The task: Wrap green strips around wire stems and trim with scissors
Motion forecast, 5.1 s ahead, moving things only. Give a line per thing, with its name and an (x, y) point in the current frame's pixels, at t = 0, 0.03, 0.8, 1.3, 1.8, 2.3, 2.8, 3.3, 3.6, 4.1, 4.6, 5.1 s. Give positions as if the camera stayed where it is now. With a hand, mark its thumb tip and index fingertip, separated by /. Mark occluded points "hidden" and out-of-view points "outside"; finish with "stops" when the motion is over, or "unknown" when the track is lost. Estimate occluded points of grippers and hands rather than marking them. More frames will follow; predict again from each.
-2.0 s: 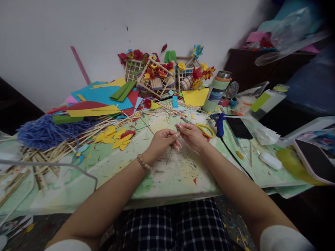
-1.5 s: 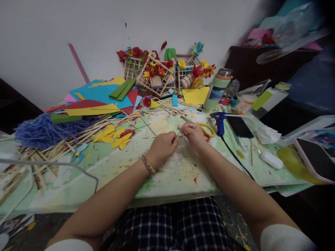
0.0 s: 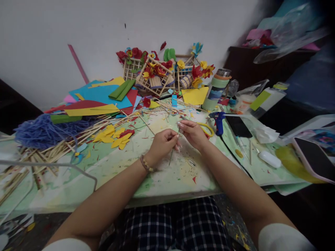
thin green wire stem: (173, 148) (173, 148) (171, 144) (180, 139) (181, 138) (181, 138) (181, 137) (179, 136) (182, 133) (175, 134) (172, 131) (173, 134)
left hand: (181, 135)/(178, 139) (182, 136)/(179, 139) (180, 133)/(177, 137) (185, 142)/(181, 145) (185, 138)/(181, 142) (186, 138)/(181, 142) (183, 139)/(181, 142) (181, 138)/(178, 140) (181, 138)/(179, 141) (128, 113)/(127, 111) (170, 124)/(172, 121) (174, 135)/(174, 138)
right hand: (179, 126)/(179, 124) (180, 126)/(180, 124) (180, 125)/(179, 122) (185, 134)/(188, 133) (183, 128)/(185, 129) (180, 126)/(186, 130) (180, 129)/(185, 132) (179, 127)/(181, 129) (184, 121)/(183, 121) (178, 127)/(178, 125) (174, 130)/(172, 127) (173, 138)/(174, 124)

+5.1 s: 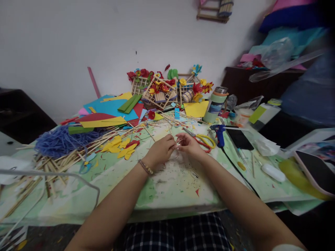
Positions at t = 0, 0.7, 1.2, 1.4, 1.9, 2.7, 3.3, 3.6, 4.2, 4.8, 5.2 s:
scissors with red and yellow handles: (201, 139) (201, 139) (201, 139) (201, 139) (195, 139) (171, 141) stops
left hand: (177, 147)/(177, 150) (187, 152)/(178, 157) (179, 141)/(175, 146) (171, 137)/(168, 146) (173, 140)/(174, 147) (204, 196)/(206, 178) (203, 194)/(208, 177) (203, 194)/(208, 177) (202, 194)/(209, 177) (201, 195)/(209, 180) (202, 183)/(207, 174)
right hand: (176, 149)/(177, 136) (181, 157)/(171, 139) (177, 148)/(175, 137) (189, 134)/(190, 130) (198, 143)/(198, 142) (177, 142)/(175, 143) (195, 142)/(198, 141) (195, 140)/(195, 141) (200, 136)/(200, 137) (194, 137)/(197, 136) (195, 136)/(197, 135)

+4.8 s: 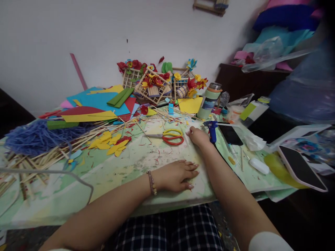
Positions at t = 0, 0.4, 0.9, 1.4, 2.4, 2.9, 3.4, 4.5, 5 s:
left hand: (193, 189)/(201, 174) (195, 178)/(199, 168) (199, 151)/(192, 149) (195, 152)/(194, 152) (193, 151)/(194, 152) (194, 152)/(194, 153) stops
right hand: (188, 132)/(190, 132) (189, 132)/(190, 131) (188, 133)/(189, 132) (189, 131)/(189, 131) (191, 131)/(191, 131) (187, 132)/(192, 130) (193, 132)/(192, 131) (191, 130)/(192, 131) (207, 145)/(209, 151)

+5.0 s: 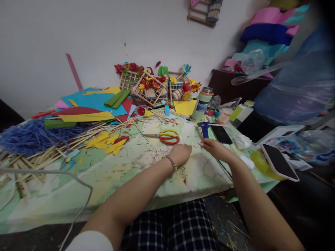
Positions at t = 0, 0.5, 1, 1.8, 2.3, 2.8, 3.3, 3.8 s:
left hand: (190, 151)/(188, 151) (191, 150)/(190, 143) (199, 164)/(199, 154) (200, 167)/(201, 158) (210, 181)/(206, 163) (210, 180)/(209, 167) (211, 185)/(211, 170) (211, 185)/(211, 171)
right hand: (201, 143)/(202, 149) (254, 173)/(262, 179) (203, 150)/(202, 149) (204, 149)/(205, 152) (198, 149)/(198, 149) (197, 139)/(199, 141) (196, 146)/(196, 148) (196, 139)/(197, 141)

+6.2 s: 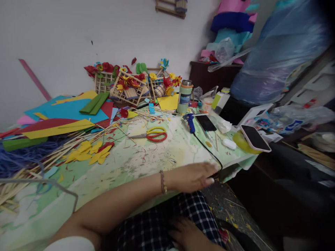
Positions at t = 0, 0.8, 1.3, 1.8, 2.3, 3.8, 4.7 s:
left hand: (211, 181)/(216, 169) (201, 176)/(197, 159) (188, 156)/(187, 147) (189, 159)/(186, 147) (175, 136)/(174, 137) (172, 131)/(172, 130) (172, 132)/(171, 130)
right hand: (177, 242)/(168, 229) (207, 205)/(218, 216) unknown

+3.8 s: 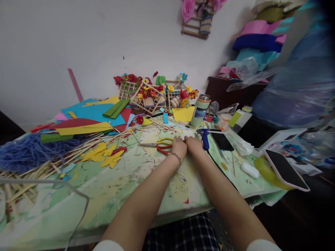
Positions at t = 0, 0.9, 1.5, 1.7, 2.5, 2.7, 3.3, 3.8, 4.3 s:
scissors with red and yellow handles: (161, 145) (161, 145) (161, 145) (161, 145) (170, 138) (196, 128) (200, 155) (197, 156) (199, 154)
right hand: (186, 141)/(186, 141) (186, 141)/(187, 141) (185, 141)/(188, 141) (188, 138)/(190, 139) (177, 142)/(177, 138) (191, 139)/(192, 132) (197, 157)/(206, 155) stops

